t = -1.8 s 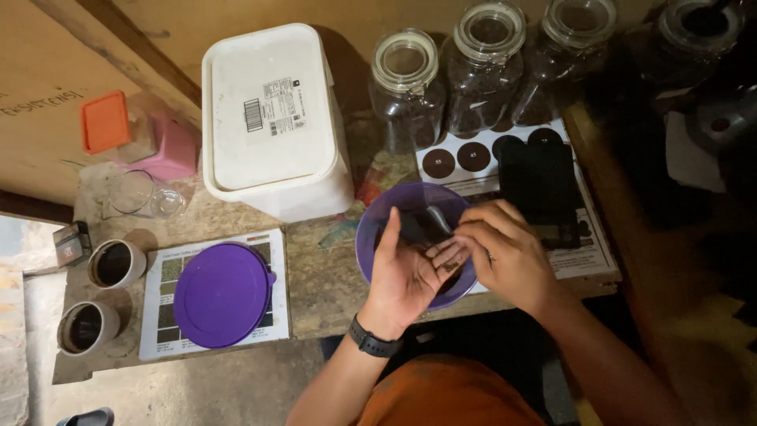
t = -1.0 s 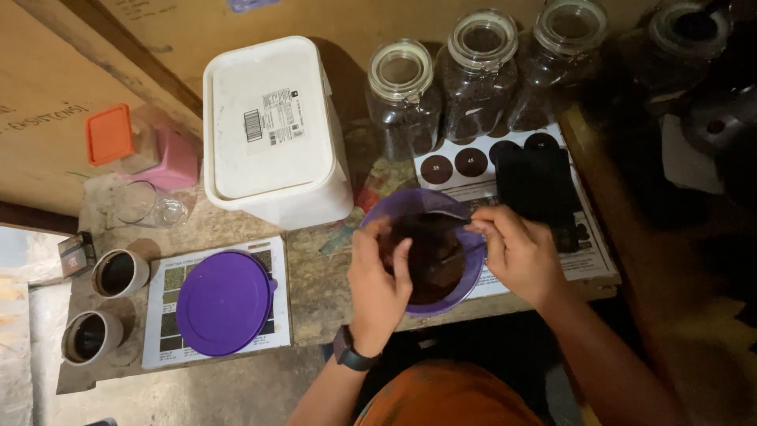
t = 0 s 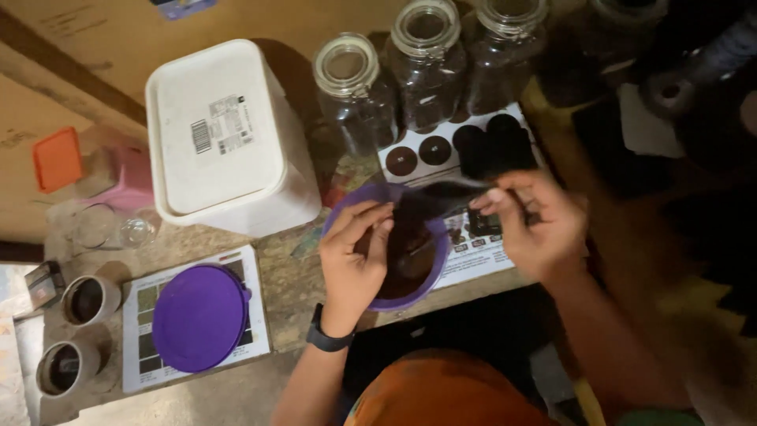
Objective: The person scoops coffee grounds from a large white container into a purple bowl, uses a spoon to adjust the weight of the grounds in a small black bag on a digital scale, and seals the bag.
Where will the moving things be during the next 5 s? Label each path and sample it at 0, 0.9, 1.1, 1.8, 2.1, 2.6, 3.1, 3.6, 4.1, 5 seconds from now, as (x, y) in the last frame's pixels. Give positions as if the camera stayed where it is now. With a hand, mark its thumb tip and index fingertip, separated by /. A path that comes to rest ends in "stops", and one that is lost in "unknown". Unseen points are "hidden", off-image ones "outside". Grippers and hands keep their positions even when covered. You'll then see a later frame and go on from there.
small black bag: (442, 199) (521, 152) (521, 154) (521, 154) (519, 154) (518, 164) (448, 267) (436, 279) (432, 281) (428, 290)
purple bowl: (387, 246) (387, 246) (387, 246) (387, 246) (387, 246) (384, 244) (362, 211) stops
left hand: (386, 217)/(392, 204) (416, 243)/(411, 218) (419, 252)/(416, 226) (422, 255)/(419, 230) (419, 255)/(414, 231) (421, 303)/(415, 277) (421, 305)/(395, 259) (428, 302)/(408, 267) stops
right hand: (496, 190)/(494, 187) (561, 149)/(562, 149) (553, 153)/(558, 144) (549, 163)/(556, 147) (546, 165)/(551, 154) (549, 172)/(551, 178) (479, 269)/(480, 269) (467, 281)/(460, 270) (454, 289)/(449, 269) (445, 294)/(445, 268)

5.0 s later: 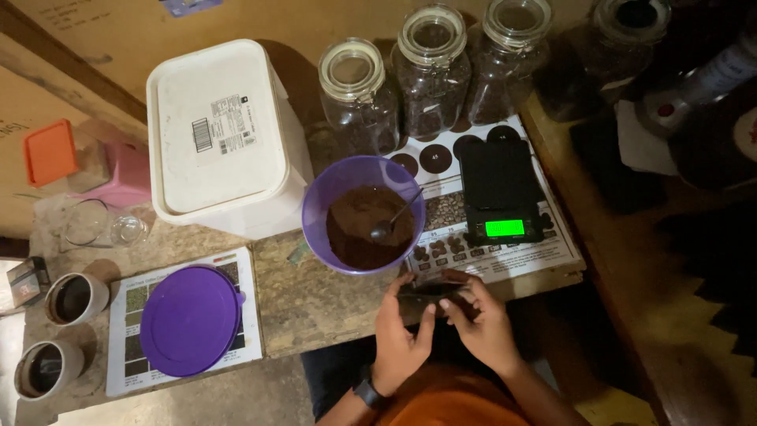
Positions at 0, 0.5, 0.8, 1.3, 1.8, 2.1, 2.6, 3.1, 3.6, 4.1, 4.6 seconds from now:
small black bag: (428, 297) (425, 297) (429, 300) (428, 303) (429, 304) (432, 302) (442, 305) (456, 307) (489, 299) (569, 308) (656, 260)
left hand: (429, 305)/(408, 272) (432, 308)/(406, 273) (438, 310)/(411, 275) (433, 312)/(419, 280) (437, 312)/(428, 282) (434, 307)/(428, 282) (443, 304)/(443, 295) (443, 308)/(454, 311) (484, 310)/(466, 315) (559, 324)/(548, 317) (662, 264)/(655, 249)
right hand: (445, 302)/(445, 275) (443, 305)/(449, 280) (446, 306)/(445, 302) (447, 308)/(446, 289) (448, 305)/(446, 282) (443, 306)/(442, 288) (465, 300)/(456, 293) (473, 308)/(459, 307) (517, 312)/(501, 307) (611, 323)/(596, 312) (717, 268)/(724, 256)

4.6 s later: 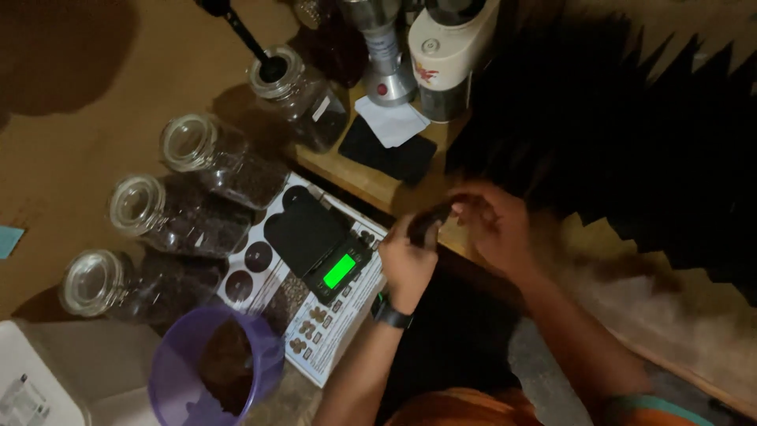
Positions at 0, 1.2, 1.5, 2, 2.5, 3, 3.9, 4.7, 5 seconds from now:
small black bag: (431, 221) (443, 189) stops
small black bag: (386, 153) (387, 148) (384, 146) (381, 148) (329, 174) (273, 314) (175, 402) (195, 388) (159, 388)
left hand: (438, 220)/(424, 215) (417, 177)/(400, 153) (416, 168)/(401, 158) (380, 160)/(377, 164) (281, 216)/(278, 206) (195, 370)/(191, 370) outside outside outside/(143, 392)
right hand: (458, 202)/(454, 191) (463, 220)/(469, 201) (465, 219)/(473, 202) (462, 224)/(469, 209) (465, 234)/(468, 222) (323, 323)/(325, 293) outside (215, 410)/(227, 408) outside/(177, 417)

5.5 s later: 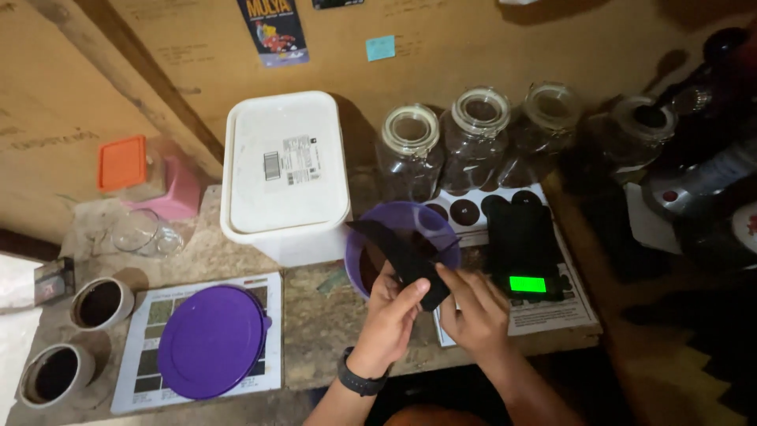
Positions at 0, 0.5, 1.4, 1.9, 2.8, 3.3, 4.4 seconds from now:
small black bag: (401, 259) (410, 252) (404, 256) (395, 262) (391, 271) (374, 269) (317, 268)
metal spoon: (442, 250) (442, 250) (442, 250) (442, 250) (442, 250) (442, 250) (408, 248)
left hand: (425, 279)/(421, 249) (420, 275)/(383, 232) (351, 259)/(351, 259) (337, 280)/(337, 282) (420, 299)/(387, 257) (406, 296)/(376, 277) (359, 285)/(293, 258)
right hand: (459, 283)/(440, 268) (428, 289)/(433, 309) (430, 280)/(436, 307) (444, 283)/(426, 284) (405, 311)/(407, 330) (399, 309)/(408, 334) (421, 258)/(429, 260)

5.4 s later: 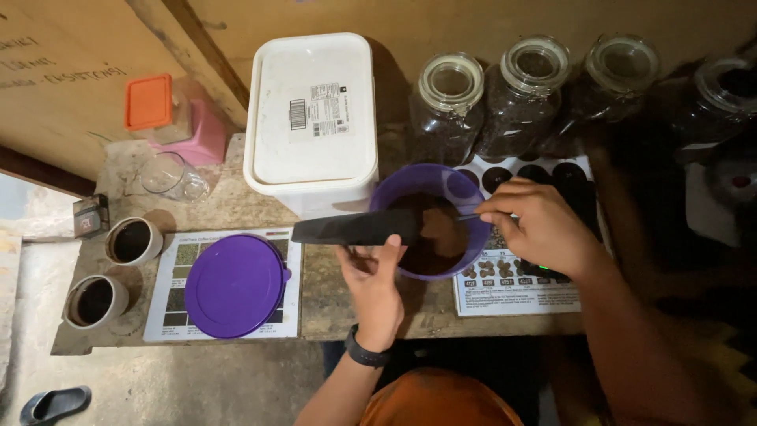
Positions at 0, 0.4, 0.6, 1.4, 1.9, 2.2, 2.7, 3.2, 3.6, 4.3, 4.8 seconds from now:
small black bag: (357, 228) (385, 219) (376, 218) (347, 227) (359, 221) (378, 217) (355, 222) (342, 228) (349, 225) (379, 216) (404, 224)
metal spoon: (461, 217) (450, 213) (452, 212) (443, 241) (469, 212) (450, 209) (458, 200) (431, 240) (461, 221) (455, 210) hidden
left hand: (397, 240)/(340, 234) (420, 226)/(379, 213) (403, 218)/(383, 207) (372, 232)/(357, 221) (385, 224)/(367, 217) (405, 227)/(395, 222) (376, 228)/(370, 217) (364, 236)/(355, 226) (375, 228)/(361, 223) (391, 223)/(399, 220) (377, 229)/(409, 211)
right hand: (486, 213)/(478, 217) (461, 216)/(452, 217) (485, 223)/(466, 212) (469, 249)/(469, 243) (492, 209)/(488, 210) (469, 207)/(460, 210) (518, 202)/(494, 200) (444, 243)/(445, 245) (479, 218)/(478, 220) (492, 220)/(472, 211) (485, 226)/(469, 221)

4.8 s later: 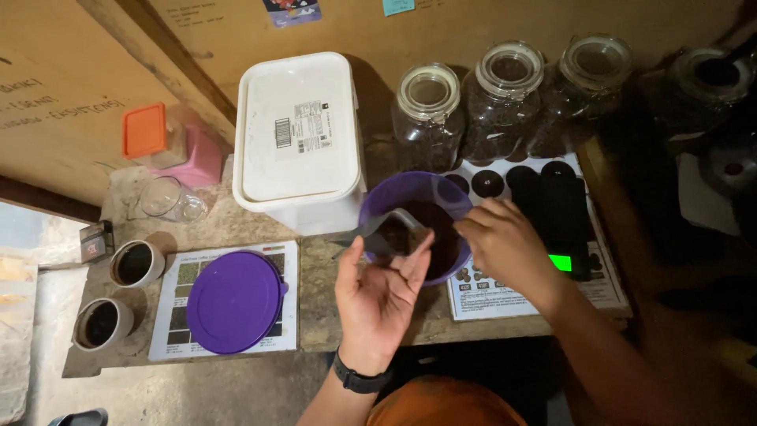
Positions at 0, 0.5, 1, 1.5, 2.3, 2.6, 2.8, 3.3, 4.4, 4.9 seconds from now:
small black bag: (388, 234) (411, 235) (423, 237) (488, 300) (576, 211) (574, 203) (578, 204) (579, 203) (503, 297) (490, 304)
left hand: (360, 241)/(394, 221) (380, 236)/(421, 223) (369, 259)/(419, 248) (434, 308)/(435, 301) (449, 311)/(483, 305) (464, 316)/(493, 316) (466, 314)/(494, 315) (467, 318)/(494, 314) (488, 307)/(470, 263) (480, 314)/(475, 281)
right hand: (473, 232)/(458, 228) (445, 248)/(443, 240) (465, 234)/(458, 230) (540, 304)/(537, 297) (611, 224)/(613, 243) (600, 217)/(605, 223) (592, 221)/(602, 218) (590, 226)/(606, 212) (542, 300)/(544, 308) (511, 313)/(507, 301)

